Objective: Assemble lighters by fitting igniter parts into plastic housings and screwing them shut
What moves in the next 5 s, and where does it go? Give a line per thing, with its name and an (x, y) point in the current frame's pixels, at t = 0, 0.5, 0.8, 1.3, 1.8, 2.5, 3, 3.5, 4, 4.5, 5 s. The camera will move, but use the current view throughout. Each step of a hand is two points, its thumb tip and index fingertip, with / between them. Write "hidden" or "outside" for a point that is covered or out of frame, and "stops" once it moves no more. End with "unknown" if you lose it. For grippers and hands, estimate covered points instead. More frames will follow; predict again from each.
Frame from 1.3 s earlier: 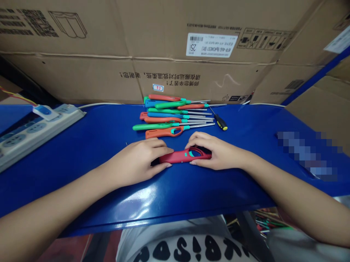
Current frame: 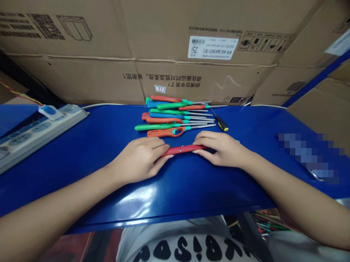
red utility lighter: (184, 149) (185, 151) (185, 147) (183, 144) (183, 150) (183, 143) (185, 138) (180, 151) (171, 140) (175, 148) (176, 151)
teal plastic collar: hidden (234, 135) (234, 135) (234, 135) (234, 135) (234, 135) (234, 135) (234, 135) (213, 128) (199, 143) (195, 146)
left hand: (171, 156)/(169, 153) (176, 157)/(177, 152) (174, 154)/(175, 148) (169, 151)/(179, 138) (175, 160)/(178, 145) (170, 150)/(174, 141) (168, 147)/(172, 139) (176, 158)/(179, 149) (165, 147)/(170, 138) (171, 154)/(176, 145) (175, 157)/(180, 151)
right hand: (196, 152)/(193, 149) (191, 153)/(192, 150) (192, 151)/(191, 146) (197, 146)/(198, 146) (196, 154)/(193, 148) (198, 146)/(201, 144) (204, 139)/(205, 136) (191, 149)/(193, 149) (211, 131)/(213, 126) (197, 144)/(198, 143) (192, 150)/(191, 147)

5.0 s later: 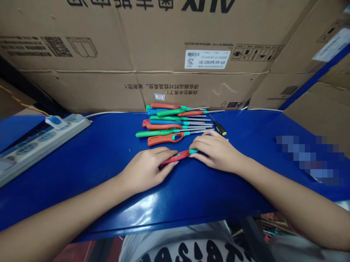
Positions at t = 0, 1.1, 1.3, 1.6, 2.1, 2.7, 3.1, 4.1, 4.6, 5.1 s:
red utility lighter: (176, 156) (181, 156) (182, 156) (184, 158) (186, 160) (189, 168) (187, 170) (199, 162) stops
black and yellow screwdriver: (219, 127) (219, 127) (219, 127) (219, 127) (221, 126) (155, 137) (134, 141) (200, 126) stops
teal plastic collar: (193, 151) (199, 152) (199, 153) (207, 155) (208, 155) hidden hidden hidden hidden hidden
tiny metal screw: (130, 150) (130, 150) (130, 150) (130, 150) (130, 150) (130, 150) (130, 150) (172, 152) (176, 154) (177, 154)
left hand: (175, 163)/(180, 156) (171, 164)/(177, 154) (175, 166)/(180, 153) (171, 168)/(176, 151) (173, 169)/(177, 156) (176, 180)/(189, 167) (174, 182)/(191, 167) (177, 159)/(175, 141) (175, 158)/(177, 158) (175, 158)/(177, 158)
right hand: (191, 155)/(190, 152) (200, 154)/(197, 153) (199, 155)/(199, 155) (204, 164)/(208, 155) (217, 131)/(218, 121) (161, 141)/(158, 136) (139, 147)/(134, 141) (217, 105)/(203, 120) stops

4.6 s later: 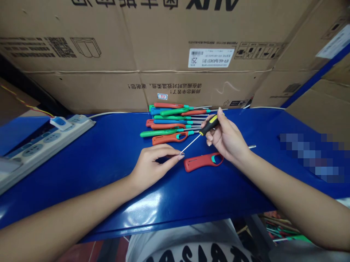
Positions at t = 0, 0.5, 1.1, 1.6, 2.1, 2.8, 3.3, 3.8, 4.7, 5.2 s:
red utility lighter: (206, 160) (206, 160) (206, 160) (205, 161) (205, 161) (203, 161) (200, 163) (200, 163) (202, 163) (206, 160)
black and yellow screwdriver: (208, 126) (208, 126) (206, 117) (208, 121) (203, 126) (200, 130) (197, 135) (197, 136) (202, 140) (197, 134)
tiny metal screw: (181, 153) (181, 153) (182, 154) (187, 160) (190, 161) stops
left hand: (182, 157)/(184, 157) (182, 156)/(184, 156) (183, 157)/(183, 158) (189, 165)/(189, 166) (192, 167)/(194, 167) (191, 173)/(196, 158) (191, 173)/(196, 163) (191, 173)/(191, 166) stops
right hand: (222, 104)/(209, 120) (222, 105)/(209, 120) (198, 128)/(199, 96) (203, 136)/(208, 96) (195, 146)/(198, 104) (192, 146)/(193, 113) (191, 152)/(190, 118) (189, 155)/(183, 123) (189, 151)/(189, 127) (199, 134)/(187, 113)

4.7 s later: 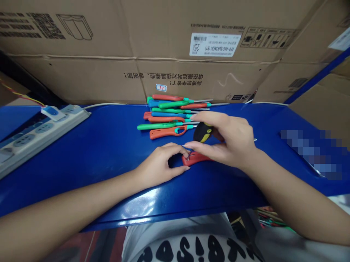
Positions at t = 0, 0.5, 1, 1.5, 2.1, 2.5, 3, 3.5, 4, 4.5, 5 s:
black and yellow screwdriver: (201, 133) (196, 127) (196, 130) (199, 128) (202, 132) (203, 135) (196, 131) (196, 134) (198, 132) (203, 131) (203, 132)
tiny metal screw: (188, 158) (188, 158) (189, 158) (189, 158) (188, 158) (189, 158) (189, 159) (188, 159) (189, 159) (193, 158) (195, 158)
right hand: (187, 145)/(187, 119) (199, 127)/(186, 104) (200, 126)/(183, 110) (194, 134)/(187, 114) (198, 130)/(188, 114) (197, 133)/(189, 117) (203, 133)/(182, 115) (203, 132)/(181, 117) (192, 138)/(185, 123) (192, 133)/(191, 124) (190, 140)/(190, 126)

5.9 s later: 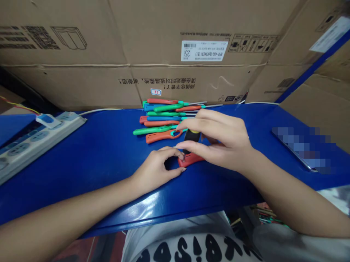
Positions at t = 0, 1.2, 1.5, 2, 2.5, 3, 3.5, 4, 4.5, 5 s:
black and yellow screwdriver: (191, 138) (184, 143) (179, 124) (181, 128) (182, 135) (183, 143) (191, 141) (184, 138) (192, 141) (188, 137)
tiny metal screw: (183, 161) (181, 160) (182, 159) (181, 159) (179, 161) (186, 161) (193, 162) (191, 163) (189, 163) (187, 163)
right hand: (180, 145)/(176, 131) (178, 142)/(171, 127) (177, 139)/(172, 128) (190, 131)/(177, 121) (184, 143)/(172, 122) (169, 153)/(170, 134) (190, 146)/(180, 138) (176, 143)/(172, 132) (193, 141)/(180, 138) (192, 133)/(172, 123)

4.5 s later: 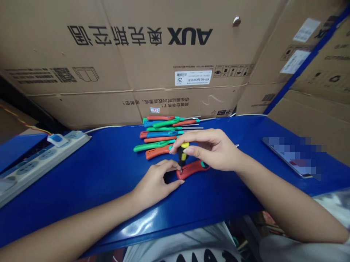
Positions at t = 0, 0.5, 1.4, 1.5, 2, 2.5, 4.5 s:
red utility lighter: (195, 167) (195, 167) (184, 171) (175, 173) (173, 160) (160, 117) (165, 119)
black and yellow screwdriver: (183, 154) (177, 151) (210, 113) (221, 110) (229, 129) hidden (230, 131)
teal plastic collar: hidden hidden (205, 162) (198, 165) (194, 156) (171, 114) (178, 119)
left hand: (182, 181)/(182, 172) (182, 180)/(181, 173) (166, 185)/(175, 164) (155, 184)/(169, 165) (166, 162)/(169, 161) (152, 120)/(151, 120) (157, 128)/(149, 114)
right hand: (183, 154)/(173, 152) (183, 147)/(167, 140) (214, 108)/(216, 103) (218, 111)/(221, 107) (227, 134)/(224, 128) (211, 123)/(211, 120) (194, 123)/(194, 119)

